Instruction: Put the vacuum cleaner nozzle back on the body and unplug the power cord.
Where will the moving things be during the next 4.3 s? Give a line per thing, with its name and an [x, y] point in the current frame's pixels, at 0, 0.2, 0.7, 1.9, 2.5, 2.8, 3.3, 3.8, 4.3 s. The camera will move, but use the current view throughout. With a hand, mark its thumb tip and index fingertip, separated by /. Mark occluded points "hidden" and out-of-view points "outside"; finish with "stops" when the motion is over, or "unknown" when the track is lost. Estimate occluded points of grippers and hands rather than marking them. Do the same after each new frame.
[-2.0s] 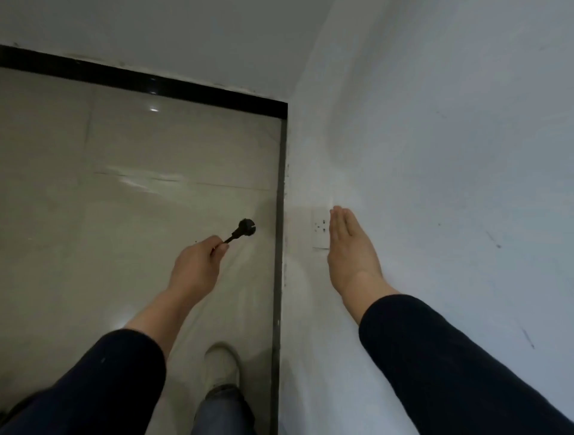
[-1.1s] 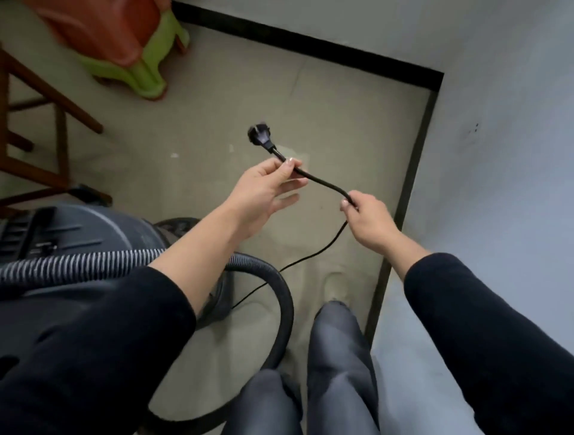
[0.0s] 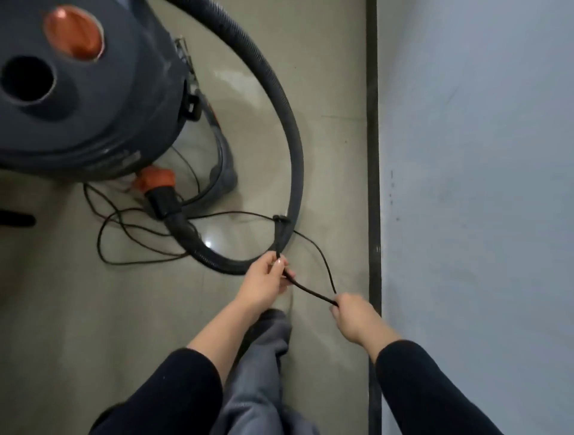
black power cord with plug: [300, 285] [255, 342] outside hidden hidden outside outside outside outside
grey canister vacuum cleaner: [108, 103] [108, 103] [108, 103] [108, 103] [107, 79] [139, 85] [139, 79] [186, 96] [232, 109]
left hand: [281, 259]/[288, 266] [232, 305]/[241, 314] outside unknown
right hand: [332, 302]/[335, 309] [281, 363]/[285, 368] outside outside outside outside outside [89, 149]/[65, 106] [14, 223]/[12, 195]

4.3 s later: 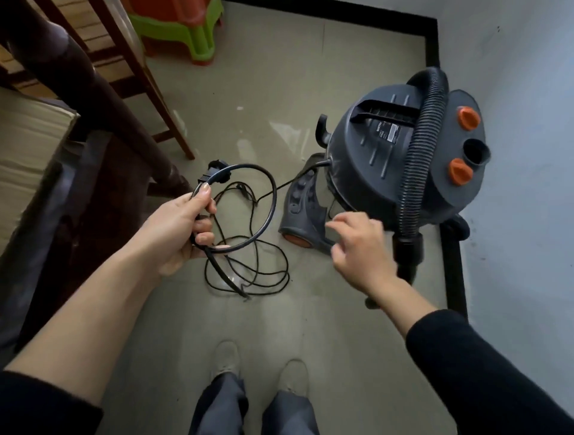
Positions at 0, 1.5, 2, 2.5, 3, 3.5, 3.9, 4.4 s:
black power cord with plug: [235, 247] [238, 243] [235, 194] outside outside [368, 52] [401, 38] [393, 68]
left hand: [211, 183]/[214, 207] [223, 250]/[227, 245] [238, 130]/[260, 147] outside outside [355, 16]/[355, 39] [335, 38]/[335, 47] [356, 82]/[357, 90]
right hand: [340, 242]/[329, 224] [251, 249]/[246, 250] [259, 232]/[259, 234] outside/[315, 6] outside/[377, 12] [370, 65]/[365, 70] [418, 7]/[411, 17] [412, 44]/[406, 52]

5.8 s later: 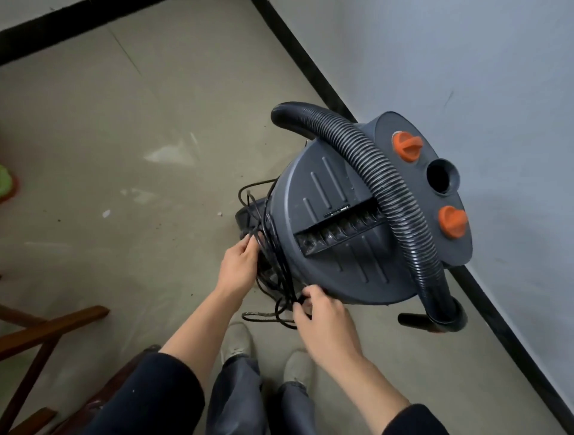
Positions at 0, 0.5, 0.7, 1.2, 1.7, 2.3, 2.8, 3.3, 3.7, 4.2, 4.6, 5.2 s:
black power cord with plug: [275, 265] [280, 270] [279, 270] [290, 279] [320, 295] [369, 338] [416, 382] [470, 430] outside outside outside outside
grey canister vacuum cleaner: [359, 220] [358, 211] [358, 209] [364, 216] [398, 243] [444, 295] [485, 336] [536, 389] outside outside outside outside
left hand: [260, 229]/[270, 248] [266, 247]/[267, 261] [269, 248]/[271, 259] [280, 250]/[282, 259] [314, 272]/[314, 282] [365, 314]/[369, 324] [411, 361]/[415, 374] [465, 419]/[467, 430] outside outside outside outside
right hand: [295, 299]/[297, 293] [324, 249]/[326, 204] [319, 242]/[315, 201] [329, 248]/[331, 214] [376, 279]/[378, 246] [434, 336]/[438, 303] [541, 404]/[517, 370] outside outside outside outside outside

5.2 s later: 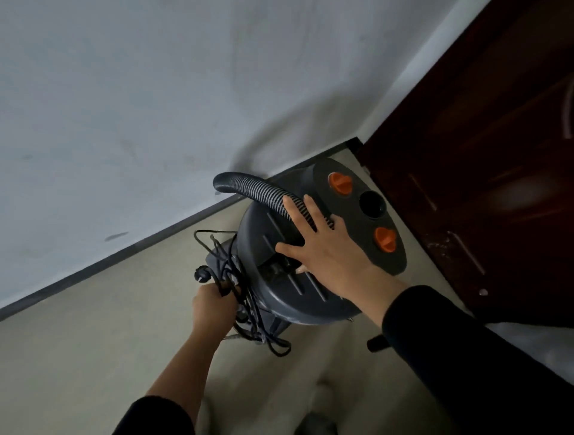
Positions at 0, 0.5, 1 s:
black power cord with plug: [240, 296] [334, 227] [373, 199]
grey canister vacuum cleaner: [314, 242] [394, 184] [435, 161]
left hand: [233, 290]/[238, 299] [324, 214]/[326, 223] [363, 192]/[366, 200]
right hand: [306, 260]/[276, 239] [385, 187]/[366, 169] [428, 166]/[412, 147]

